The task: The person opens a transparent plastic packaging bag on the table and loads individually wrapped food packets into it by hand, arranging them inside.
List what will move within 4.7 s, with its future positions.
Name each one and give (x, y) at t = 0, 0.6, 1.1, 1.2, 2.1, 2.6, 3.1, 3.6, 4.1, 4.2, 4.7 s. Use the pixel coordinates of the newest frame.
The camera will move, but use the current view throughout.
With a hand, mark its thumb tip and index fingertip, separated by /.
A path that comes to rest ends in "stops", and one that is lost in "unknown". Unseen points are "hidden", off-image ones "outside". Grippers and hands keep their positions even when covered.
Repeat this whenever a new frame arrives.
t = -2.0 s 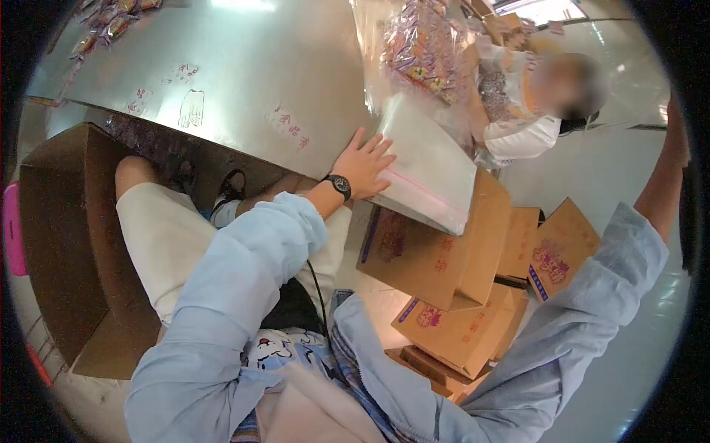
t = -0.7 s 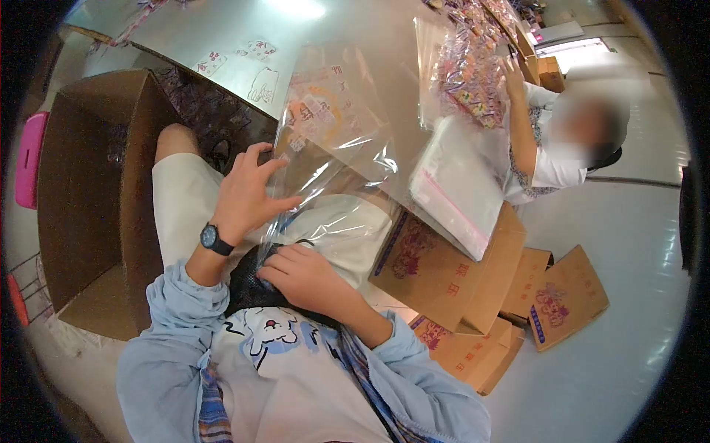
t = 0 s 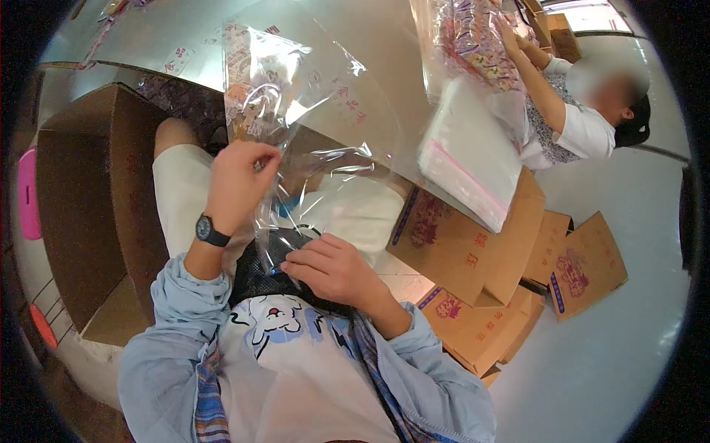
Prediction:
clear printed plastic bag: (305, 127) (282, 77) (289, 36) (292, 36) (326, 57) outside (303, 38) (281, 70) (309, 78) (316, 81) (320, 69)
left hand: (272, 158)/(271, 151) (195, 78)/(165, 67) (276, 118)/(276, 71) (270, 109)/(269, 85) (298, 116)/(302, 84) outside (260, 122)/(246, 95) (123, 125)/(129, 109) (168, 114)/(160, 96) (208, 109)/(201, 82) (276, 105)/(268, 54)
right hand: (304, 276)/(289, 268) (322, 189)/(321, 161) (324, 111)/(335, 79) (326, 111)/(336, 82) (336, 109)/(340, 90) (412, 114)/(430, 94) (305, 94)/(311, 61) (339, 131)/(338, 133) (388, 132)/(387, 124) (388, 132)/(388, 124) (438, 127)/(438, 119)

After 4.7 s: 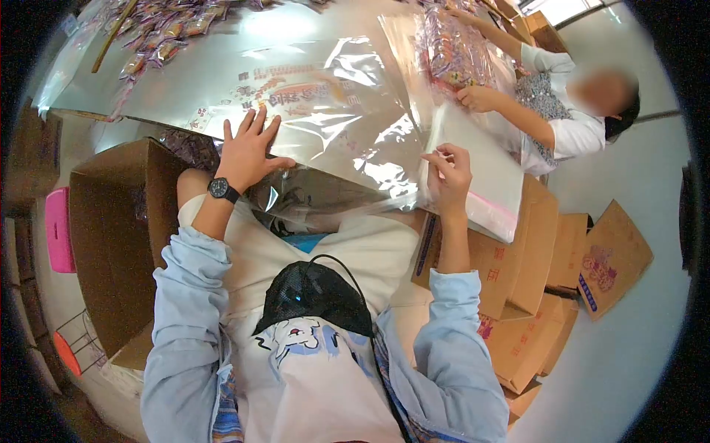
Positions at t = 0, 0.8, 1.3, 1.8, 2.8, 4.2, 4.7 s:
clear printed plastic bag: (322, 127) (291, 101) (296, 96) (279, 89) (248, 56) (225, 60) (252, 57)
left hand: (290, 162)/(277, 117) (289, 139)/(277, 106) (288, 130)/(292, 117) (265, 98)/(264, 92) (230, 90)/(228, 71) stops
right hand: (429, 161)/(427, 154) (333, 134)/(330, 115) (342, 131)/(341, 115) (343, 110)/(339, 92) outside outside outside

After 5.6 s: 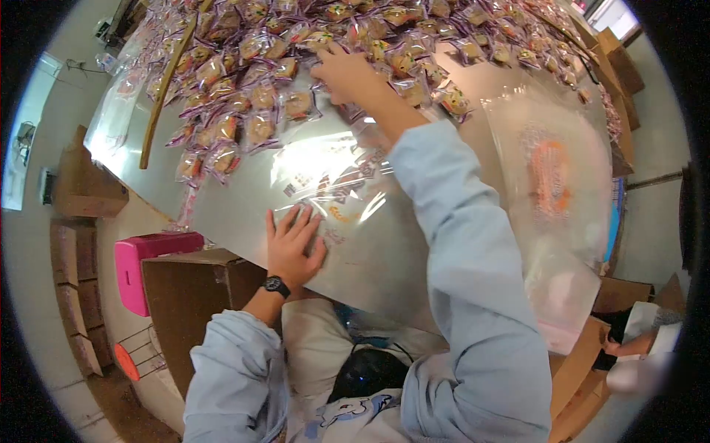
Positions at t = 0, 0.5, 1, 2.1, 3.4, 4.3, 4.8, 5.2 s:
clear printed plastic bag: (355, 210) (376, 201) (386, 229) (390, 258) (380, 274) (373, 271) (364, 265) (351, 264)
purple-edged wrapped pastry: hidden (462, 99) (521, 247) (443, 323) (416, 322) (397, 319) (347, 286) (324, 259)
left hand: (317, 239)/(318, 217) (317, 241)/(317, 216) (326, 263)/(321, 247) (388, 317)/(376, 297) (363, 323)/(360, 320) (357, 318)/(358, 298) (347, 322)/(355, 301) (336, 324)/(323, 301)
right hand: (337, 96)/(316, 76) (451, 122)/(456, 88) (508, 253)/(528, 229) (448, 333)/(445, 313) (403, 340)/(407, 303) (389, 327)/(386, 303) (348, 298)/(342, 256) (321, 261)/(331, 220)

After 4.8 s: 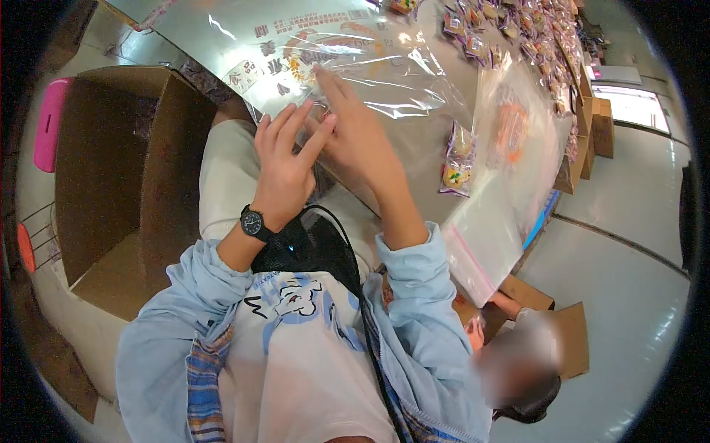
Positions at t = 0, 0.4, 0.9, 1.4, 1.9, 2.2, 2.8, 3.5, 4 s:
clear printed plastic bag: (355, 83) (346, 73) (333, 62) (321, 73) (299, 65) (299, 55) (292, 53) (282, 57) (282, 46)
purple-edged wrapped pastry: (317, 109) (300, 77) (252, 39) (248, 60) (211, 32) (210, 22) (210, 29) (204, 27) (193, 21)
left hand: (299, 154)/(331, 117) (288, 150)/(297, 100) (273, 128)/(265, 88) (264, 109)/(262, 98) (252, 112)/(251, 108) (250, 121)/(251, 117) (243, 126)/(239, 118) (193, 10)/(176, 26) (294, 159)/(258, 123)
right hand: (313, 122)/(327, 75) (303, 70)/(323, 47) (247, 59)/(262, 21) (252, 77)/(253, 41) (205, 47)/(211, 28) (206, 42)/(212, 9) (219, 45)/(225, 19) (207, 40)/(213, 8) (195, 46)/(208, 7)

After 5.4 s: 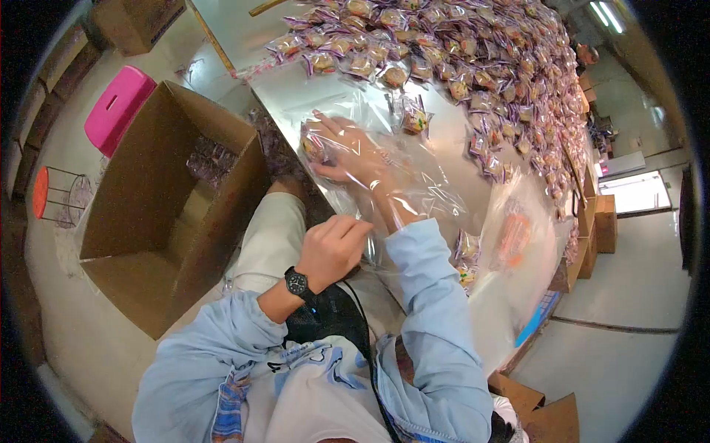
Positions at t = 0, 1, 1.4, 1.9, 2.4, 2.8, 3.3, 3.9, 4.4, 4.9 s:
clear printed plastic bag: (377, 177) (362, 180) (347, 168) (353, 179) (392, 206) (381, 204) (375, 202) (429, 188) (410, 197) (418, 197)
purple-edged wrapped pastry: (315, 145) (299, 129) (279, 119) (275, 130) (338, 188) (338, 188) (338, 188) (415, 150) (371, 159) (384, 155)
purple-edged wrapped pastry: (467, 248) (467, 248) (467, 248) (467, 248) (467, 248) (472, 244) (445, 232) (478, 213) (463, 233) (459, 209)
left hand: (363, 236)/(368, 228) (296, 177)/(290, 165) (300, 129)/(290, 125) (297, 177)/(271, 157) (381, 252)/(399, 223) (373, 214)/(380, 185) (405, 200)/(401, 166) (420, 178)/(424, 156) (340, 155)/(335, 141) (329, 132)/(332, 126)
right hand: (315, 167)/(312, 121) (294, 143)/(305, 106) (291, 137)/(297, 112) (340, 199)/(347, 168) (430, 246)/(440, 226) (458, 248)/(473, 230) (427, 242)/(430, 219) (458, 228)/(465, 208) (456, 243)/(446, 224) (441, 217)/(442, 199)

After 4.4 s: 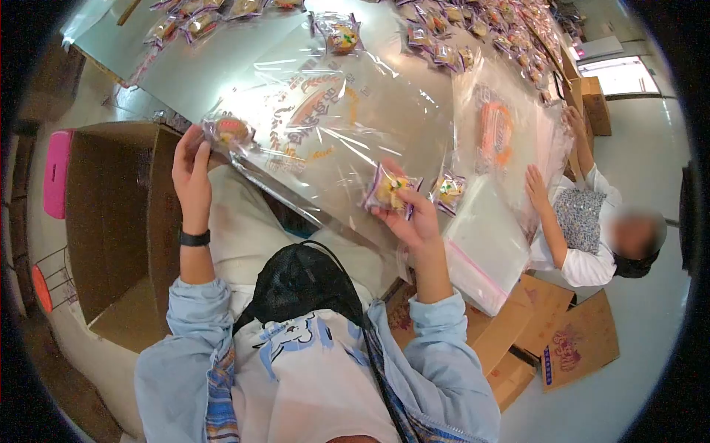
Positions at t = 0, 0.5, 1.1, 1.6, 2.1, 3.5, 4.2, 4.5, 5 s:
clear printed plastic bag: (322, 144) (325, 144) (319, 155) (319, 146) (313, 148) (303, 148) (318, 147) (317, 146) (316, 136)
purple-edged wrapped pastry: (230, 131) (256, 111) (256, 111) (256, 111) (256, 111) (242, 114) (244, 135) (246, 138) (238, 124)
purple-edged wrapped pastry: (390, 190) (366, 157) (319, 164) (221, 165) (208, 162) (194, 170) (210, 181) (210, 179) (201, 149)
left hand: (202, 142)/(195, 126) (186, 120)/(190, 109) (194, 147)/(180, 135) (252, 159)/(222, 144) (248, 172)/(246, 163) (223, 156)/(230, 153) (228, 161)/(236, 156) (228, 160)/(235, 155) (286, 180)/(235, 155)
right hand: (403, 191)/(384, 163) (365, 162)/(365, 132) (335, 156)/(339, 128) (265, 167)/(269, 136) (255, 164)/(256, 137) (252, 128)/(272, 106) (256, 145)/(260, 122) (257, 162)/(258, 123) (233, 149)/(244, 103)

